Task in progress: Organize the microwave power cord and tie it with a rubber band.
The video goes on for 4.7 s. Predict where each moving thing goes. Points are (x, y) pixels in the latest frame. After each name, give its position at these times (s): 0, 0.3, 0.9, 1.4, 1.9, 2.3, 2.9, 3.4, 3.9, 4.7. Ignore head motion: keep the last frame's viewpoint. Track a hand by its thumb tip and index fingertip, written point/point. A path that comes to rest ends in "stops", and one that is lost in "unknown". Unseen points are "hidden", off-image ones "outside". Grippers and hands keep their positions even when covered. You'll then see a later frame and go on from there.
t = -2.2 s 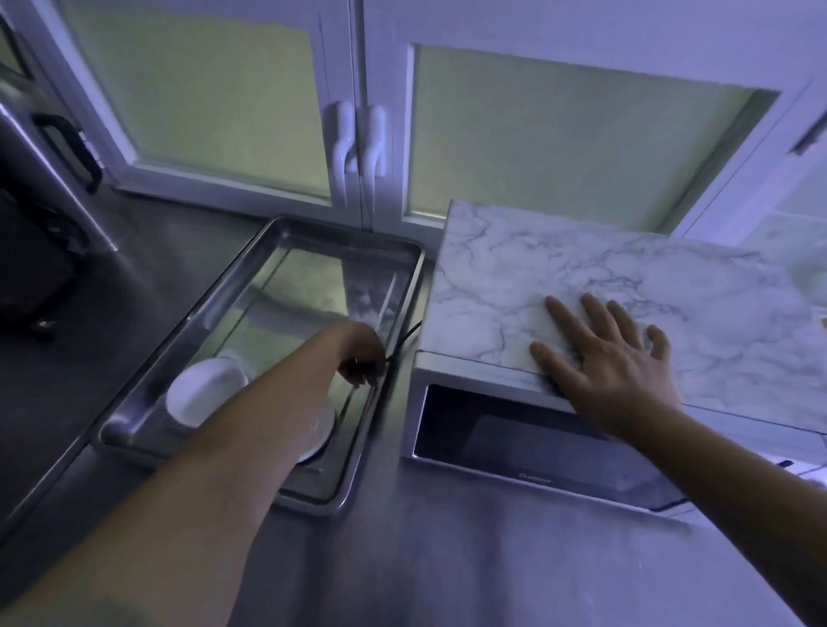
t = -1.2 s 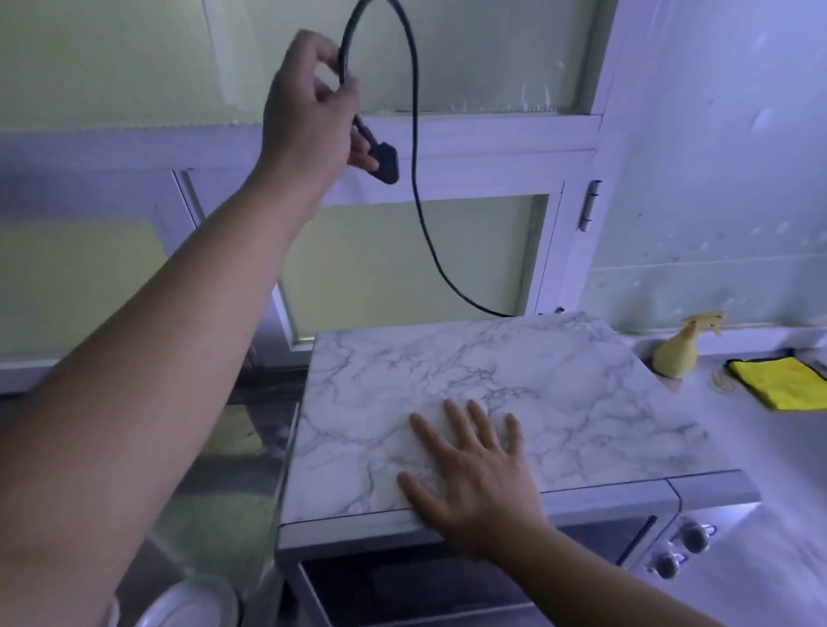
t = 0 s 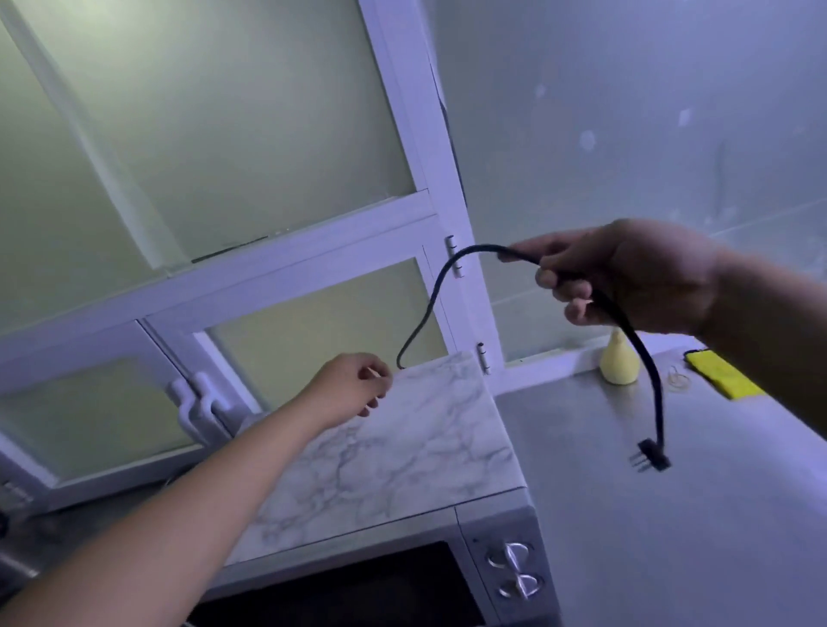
black power cord with plug: (517, 253) (555, 308) (523, 355) (665, 405) (670, 554) outside outside outside outside (673, 610)
left hand: (386, 381)/(390, 384) (405, 372)/(405, 360) (456, 280)/(455, 298) (580, 422)/(579, 418) outside outside outside outside (680, 569)/(701, 576) (655, 555)/(674, 569)
right hand: (547, 277)/(500, 266) (606, 338)/(572, 322) (566, 378)/(580, 377) (651, 453)/(653, 481) outside outside outside outside outside (699, 540)/(692, 533)

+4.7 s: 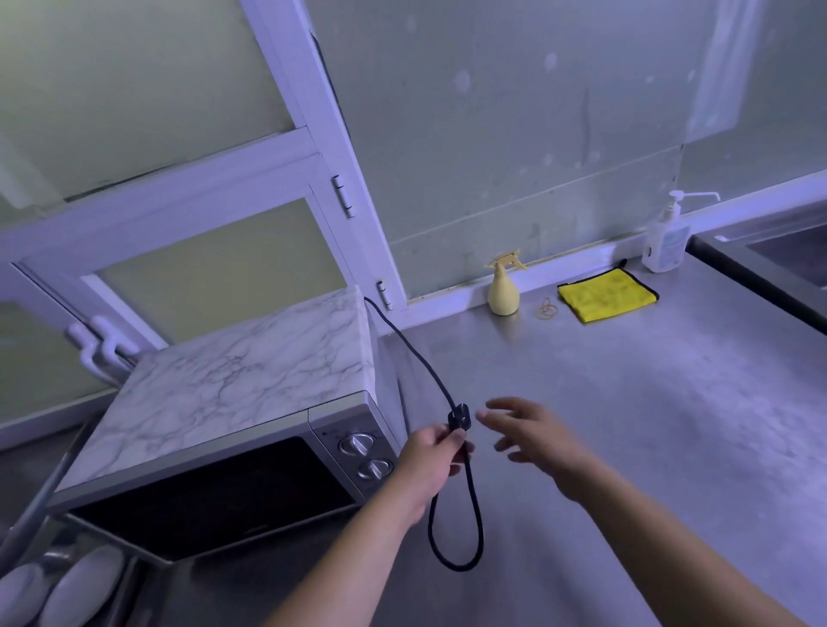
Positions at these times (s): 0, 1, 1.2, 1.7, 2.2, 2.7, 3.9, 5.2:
black power cord with plug: (465, 465) (453, 402) (448, 374) (426, 318) (425, 306) (439, 303) (442, 317) (453, 314)
left hand: (460, 430)/(471, 438) (453, 433)/(492, 467) (429, 372)/(467, 413) (445, 294)/(444, 317) (440, 272)/(431, 287) (449, 270)/(455, 267) (442, 288)/(448, 283) (446, 290)/(454, 285)
right hand: (477, 413)/(483, 411) (451, 388)/(452, 391) (456, 371)/(454, 370) (447, 361)/(456, 350) (445, 356)/(447, 344) (456, 352)/(459, 338) (547, 315)/(548, 314) (427, 297)/(443, 299)

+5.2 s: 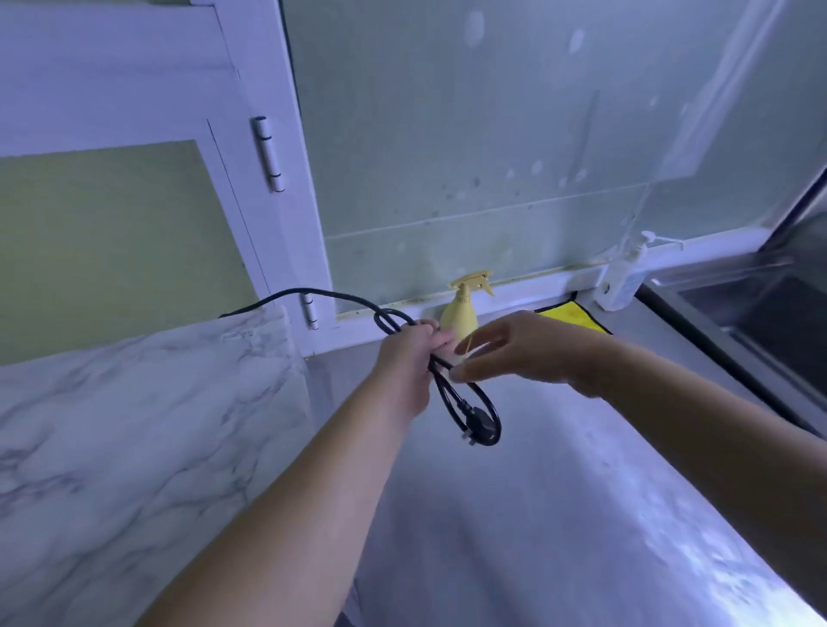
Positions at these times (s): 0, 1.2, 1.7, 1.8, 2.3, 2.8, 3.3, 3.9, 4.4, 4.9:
black power cord with plug: (439, 372) (429, 432) (423, 459) (416, 442) (432, 460) (437, 465) (416, 426) (434, 440) (459, 459) (435, 472)
yellow rubber band: hidden hidden (440, 442) (446, 455) (366, 602) (375, 484) (440, 471) (482, 490) (522, 507) (493, 467)
left hand: (431, 335)/(443, 329) (416, 427)/(404, 422) (453, 480)/(463, 490) (479, 545)/(480, 548) outside (308, 517)/(348, 486) (461, 442)/(452, 462) (455, 459)/(464, 473) (466, 431)/(475, 448) (457, 473)/(462, 482)
right hand: (445, 374)/(451, 364) (395, 423)/(388, 444) (395, 422)/(400, 461) (395, 409)/(397, 449) (407, 440)/(436, 492) (424, 503)/(411, 496) (445, 502)/(428, 431) (500, 558)/(486, 563) (523, 553)/(558, 586) (551, 463)/(581, 489)

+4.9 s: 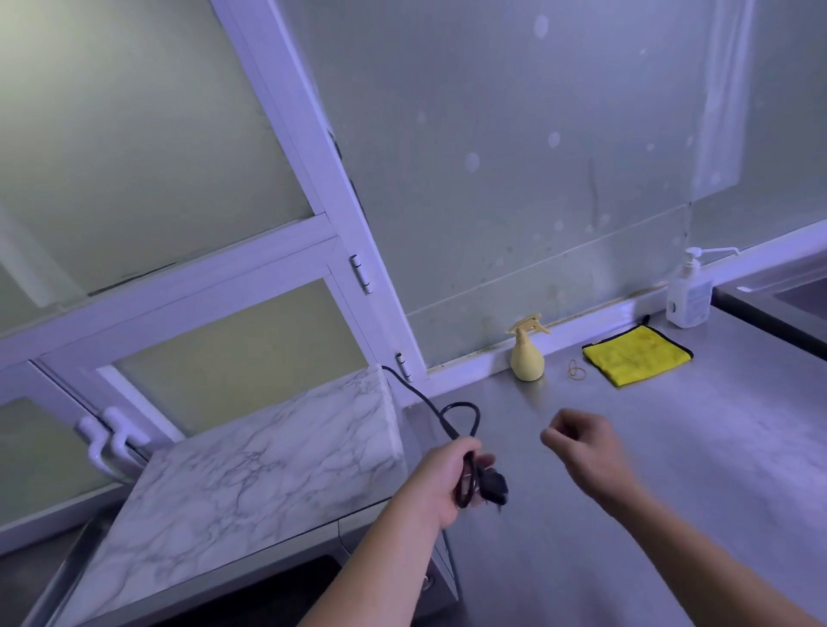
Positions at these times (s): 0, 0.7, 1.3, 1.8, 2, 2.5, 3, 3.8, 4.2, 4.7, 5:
black power cord with plug: (465, 449) (455, 463) (445, 459) (447, 455) (445, 455) (444, 458) (466, 455) (480, 463) (486, 454) (488, 452) (487, 444)
yellow rubber band: (498, 440) (453, 462) (450, 458) (448, 453) (447, 452) (457, 455) (467, 458) (485, 469) (499, 468) (505, 469) (508, 470)
left hand: (480, 449)/(484, 454) (475, 474)/(471, 478) (466, 480)/(465, 481) (468, 476)/(467, 471) (462, 473)/(465, 467) (455, 480)/(461, 479) (485, 486)/(485, 454) (491, 484)/(505, 487) (500, 489)/(510, 477) (509, 467)/(514, 481) (536, 499)/(538, 502)
right hand: (543, 437)/(557, 448) (475, 467)/(463, 459) (449, 468)/(443, 475) (495, 447)/(487, 448) (501, 439)/(479, 442) (487, 518)/(502, 493) (486, 478)/(474, 554) (497, 476)/(484, 513) (520, 461)/(470, 476) (526, 466)/(470, 482) (534, 464)/(494, 487)

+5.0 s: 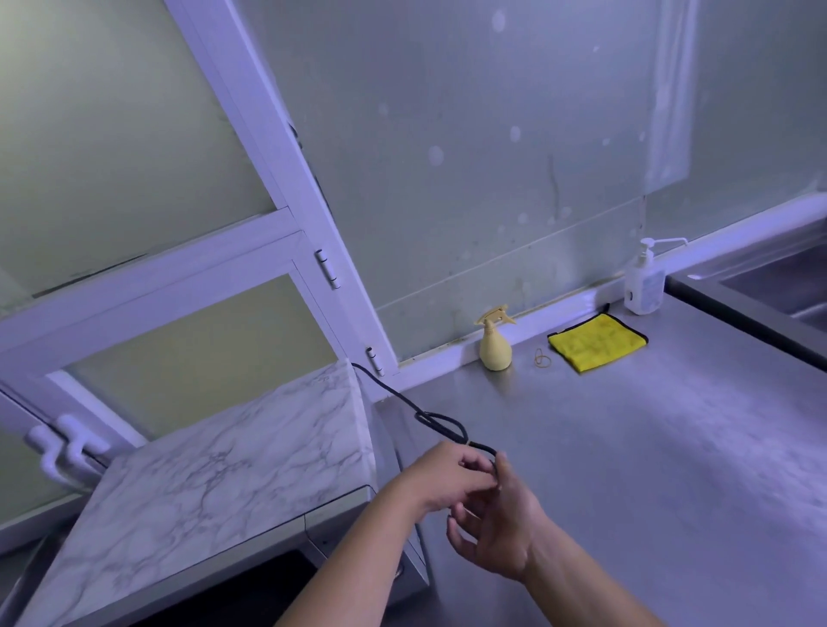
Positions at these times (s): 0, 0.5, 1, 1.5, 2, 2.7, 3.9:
black power cord with plug: (455, 433) (460, 444) (446, 471) (451, 469) (453, 467) (433, 506) hidden
yellow rubber band: (475, 457) (480, 458) (450, 475) hidden hidden (435, 513) hidden
marble-topped microwave: (220, 515) (220, 515) (220, 515) (220, 515) (220, 515) (220, 515) (217, 482)
left hand: (496, 482)/(499, 485) (491, 479)/(496, 491) (443, 463)/(446, 479) (454, 471)/(463, 492) (456, 470)/(456, 488) outside (140, 537)/(154, 555)
right hand: (495, 449)/(458, 473) (480, 470)/(492, 493) (468, 499)/(457, 510) (472, 504)/(452, 505) (462, 501)/(460, 515) (474, 566)/(463, 542) (345, 439)/(354, 419)

